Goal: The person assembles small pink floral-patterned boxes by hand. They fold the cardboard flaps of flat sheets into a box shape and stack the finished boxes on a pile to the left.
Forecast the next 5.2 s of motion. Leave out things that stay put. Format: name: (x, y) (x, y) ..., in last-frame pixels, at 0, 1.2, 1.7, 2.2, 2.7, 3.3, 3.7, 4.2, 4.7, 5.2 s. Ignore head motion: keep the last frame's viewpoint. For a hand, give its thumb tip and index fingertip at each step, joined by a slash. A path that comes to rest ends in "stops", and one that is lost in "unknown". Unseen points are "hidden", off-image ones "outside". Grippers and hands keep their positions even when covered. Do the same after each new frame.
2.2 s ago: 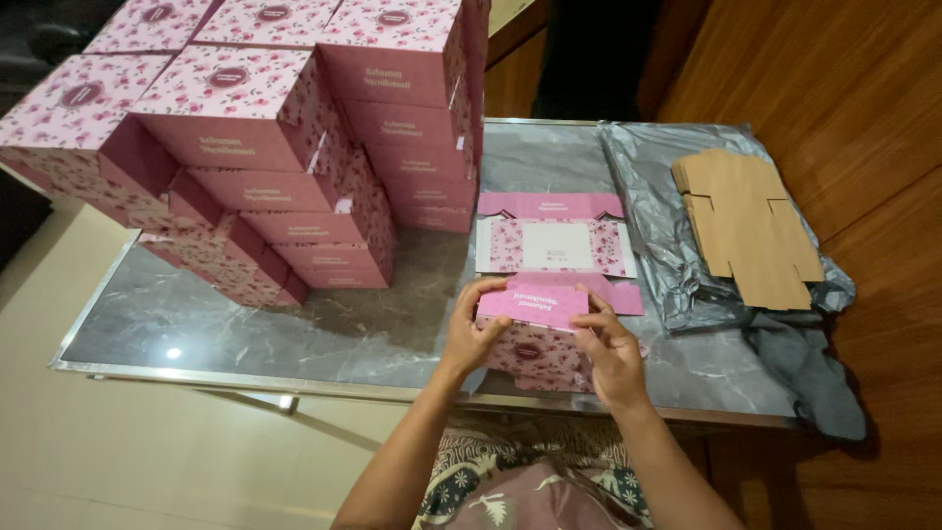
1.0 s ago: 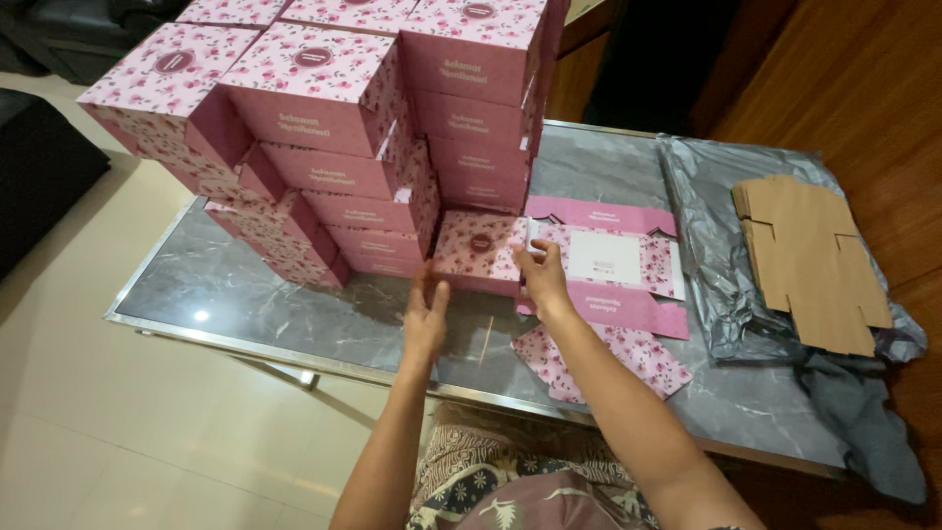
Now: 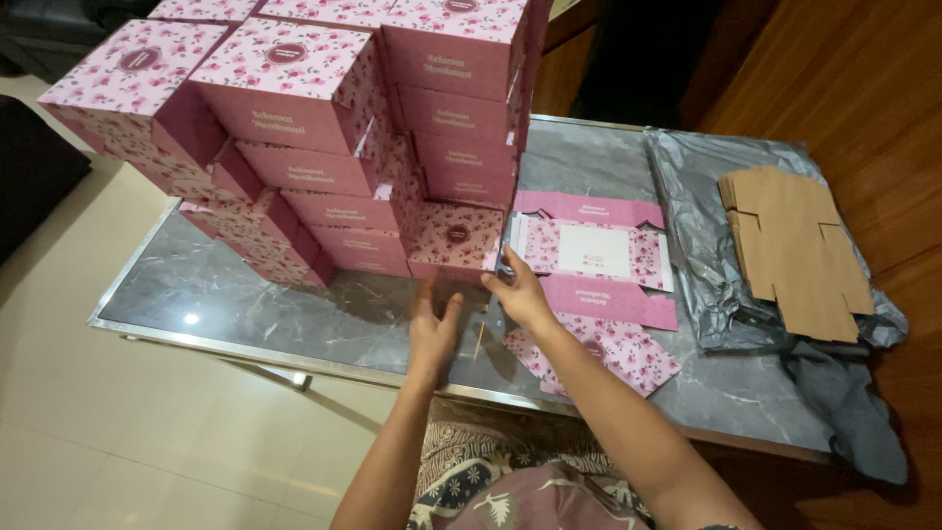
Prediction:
pink floral foldable box sheet: (593, 291) (593, 291) (602, 301) (611, 296) (610, 276) (619, 288) stops
left hand: (459, 296)/(433, 267) (545, 407)/(555, 363) (556, 373)/(554, 362) (541, 349)/(548, 343) (557, 341)/(548, 293) (571, 377)/(564, 321) (551, 365)/(546, 320) (585, 385)/(586, 370) (581, 377)/(579, 364) (523, 340)/(489, 307)
right hand: (483, 276)/(500, 243) (595, 406)/(594, 385) (594, 407)/(591, 380) (622, 385)/(621, 372) (681, 348)/(682, 350) (654, 373)/(658, 362) (614, 429)/(610, 403) (591, 437)/(593, 402) (624, 399)/(652, 357) (675, 368)/(727, 342)

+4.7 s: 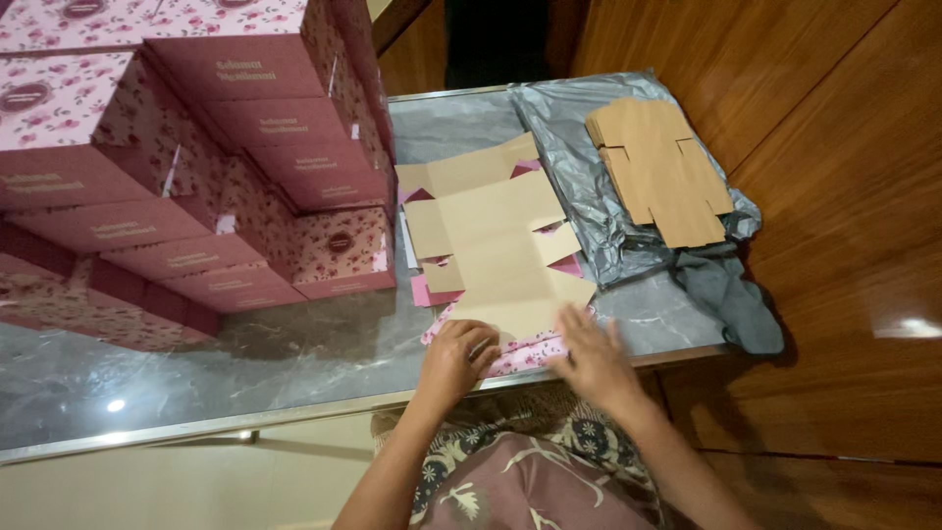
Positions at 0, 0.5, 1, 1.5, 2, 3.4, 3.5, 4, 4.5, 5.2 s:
pink floral foldable box sheet: (493, 246) (494, 253) (488, 251) (491, 267) (513, 265) (508, 293) (513, 310) (508, 295) (509, 273) (511, 274)
left hand: (498, 350)/(493, 338) (430, 334)/(392, 311) (520, 368)/(503, 308) (462, 364)/(472, 321) (455, 341)/(452, 331) (453, 354)/(448, 359) (449, 367)/(442, 369) (443, 293)/(435, 300) (462, 252)/(436, 220) (528, 311)/(517, 255)
right hand: (546, 356)/(561, 309) (578, 315)/(616, 276) (511, 355)/(519, 302) (582, 313)/(558, 300) (578, 317)/(577, 314) (585, 364)/(606, 311) (584, 373)/(579, 346) (605, 341)/(597, 299) (562, 317)/(592, 268) (568, 304)/(584, 263)

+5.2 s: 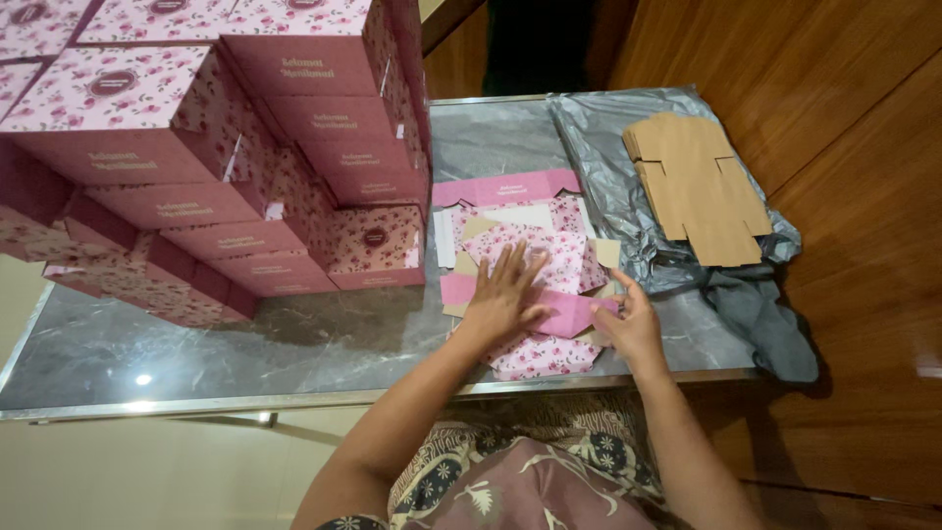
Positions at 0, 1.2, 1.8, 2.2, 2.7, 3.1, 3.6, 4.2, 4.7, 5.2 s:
pink floral foldable box sheet: (536, 277) (520, 303) (526, 343) (522, 337) (527, 332) (530, 331) (521, 329) (532, 311) (472, 267) (516, 277)
left hand: (551, 314)/(543, 258) (463, 382)/(478, 360) (454, 363)/(472, 338) (393, 316)/(410, 284) (429, 322)/(431, 275) (475, 320)/(475, 267) (531, 340)/(522, 285) (491, 294)/(483, 306) (467, 340)/(464, 328) (486, 418)/(504, 381)
right hand: (592, 311)/(611, 271) (531, 250)/(519, 204) (522, 313)/(507, 281) (645, 258)/(644, 240) (650, 286)/(654, 265) (622, 269)/(605, 245) (539, 285)/(535, 259) (611, 378)/(612, 322) (596, 353)/(580, 328) (607, 281)/(590, 284)

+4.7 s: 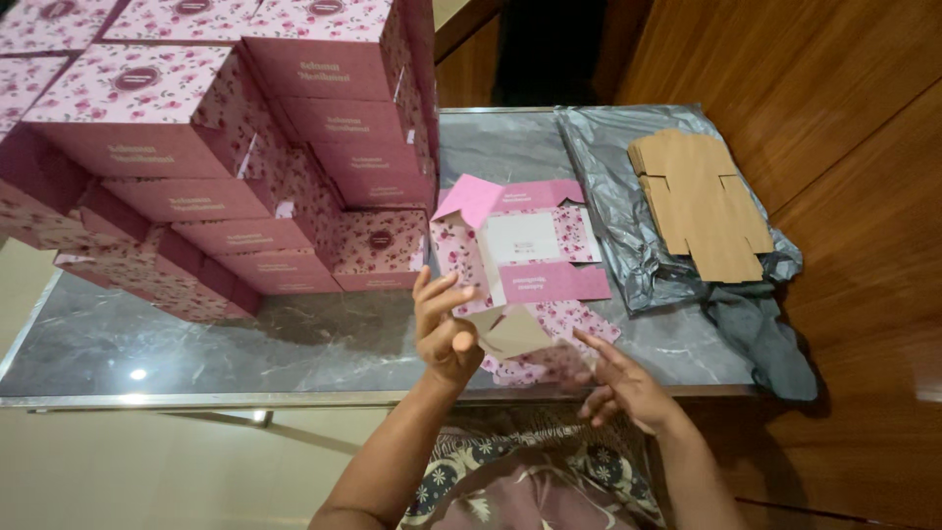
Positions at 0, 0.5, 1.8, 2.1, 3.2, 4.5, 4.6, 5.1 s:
pink floral foldable box sheet: (478, 272) (521, 284) (510, 301) (531, 256) (540, 269) (531, 281) (533, 280) (539, 281)
left hand: (471, 344)/(468, 332) (487, 423)/(506, 386) (423, 331)/(425, 318) (417, 337)/(423, 308) (515, 284)/(510, 259) (520, 323)/(517, 330) (524, 332)/(519, 337) (553, 313)/(549, 302)
right hand: (597, 363)/(582, 338) (611, 292)/(593, 294) (546, 343)/(544, 328) (622, 285)/(630, 244) (552, 355)/(551, 355) (623, 311)/(658, 285) (632, 304)/(668, 276) (619, 323)/(633, 287)

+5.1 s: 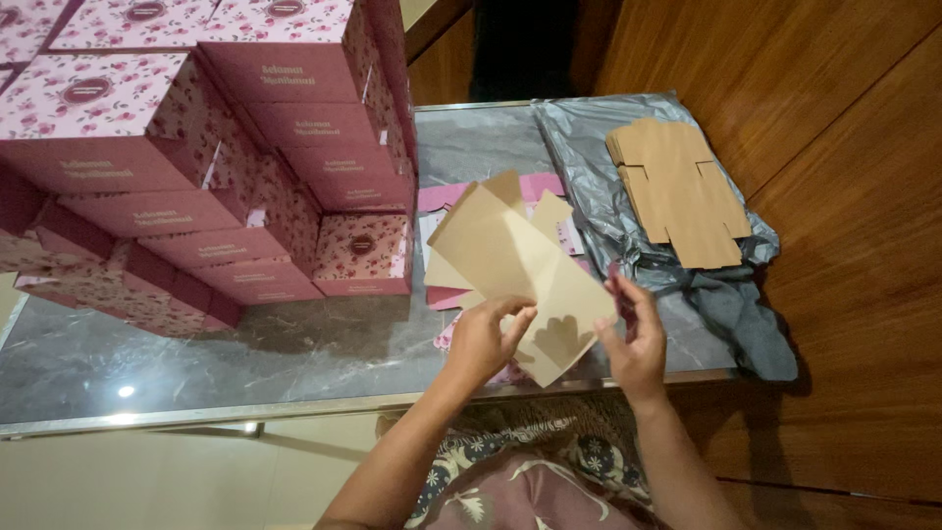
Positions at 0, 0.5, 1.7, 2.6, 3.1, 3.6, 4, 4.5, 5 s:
pink floral foldable box sheet: (520, 280) (502, 285) (546, 278) (548, 270) (539, 269) (529, 270) (528, 282) (513, 304) (523, 283)
left hand: (534, 312)/(531, 301) (531, 296)/(540, 296) (533, 312)/(536, 300) (555, 314)/(551, 304) (542, 325)/(543, 313) (545, 340)/(535, 320) (493, 278)/(529, 268) (492, 273)/(520, 275) (510, 288)/(530, 291)
right hand: (601, 318)/(613, 282) (574, 358)/(566, 336) (607, 298)/(616, 272) (578, 310)/(593, 296) (562, 329)/(569, 323) (547, 334)/(553, 322) (537, 333)/(544, 315) (547, 339)/(526, 317) (586, 314)/(557, 288)

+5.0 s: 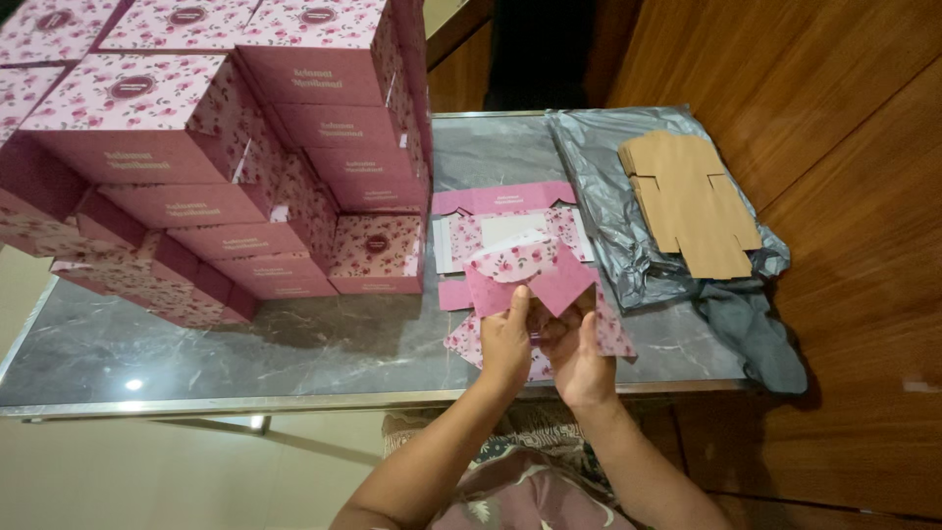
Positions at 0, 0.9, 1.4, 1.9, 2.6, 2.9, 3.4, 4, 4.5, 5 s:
pink floral foldable box sheet: (533, 287) (522, 265) (583, 278) (537, 322) (530, 320) (527, 320) (522, 321) (521, 323) (532, 319) (516, 321)
left hand: (520, 292)/(540, 296) (539, 308)/(549, 293) (554, 402)/(574, 349) (494, 364)/(461, 268) (492, 325)/(468, 280) (489, 317)/(475, 282) (480, 312)/(481, 295) (476, 315)/(480, 303) (504, 368)/(477, 292) (477, 328)/(458, 278)
right hand: (595, 319)/(567, 293) (573, 302)/(567, 278) (565, 289)/(582, 269) (576, 353)/(559, 312) (609, 319)/(603, 291) (569, 340)/(583, 292) (569, 334)/(577, 293) (565, 339)/(579, 295) (594, 339)/(598, 306) (568, 335)/(560, 322)

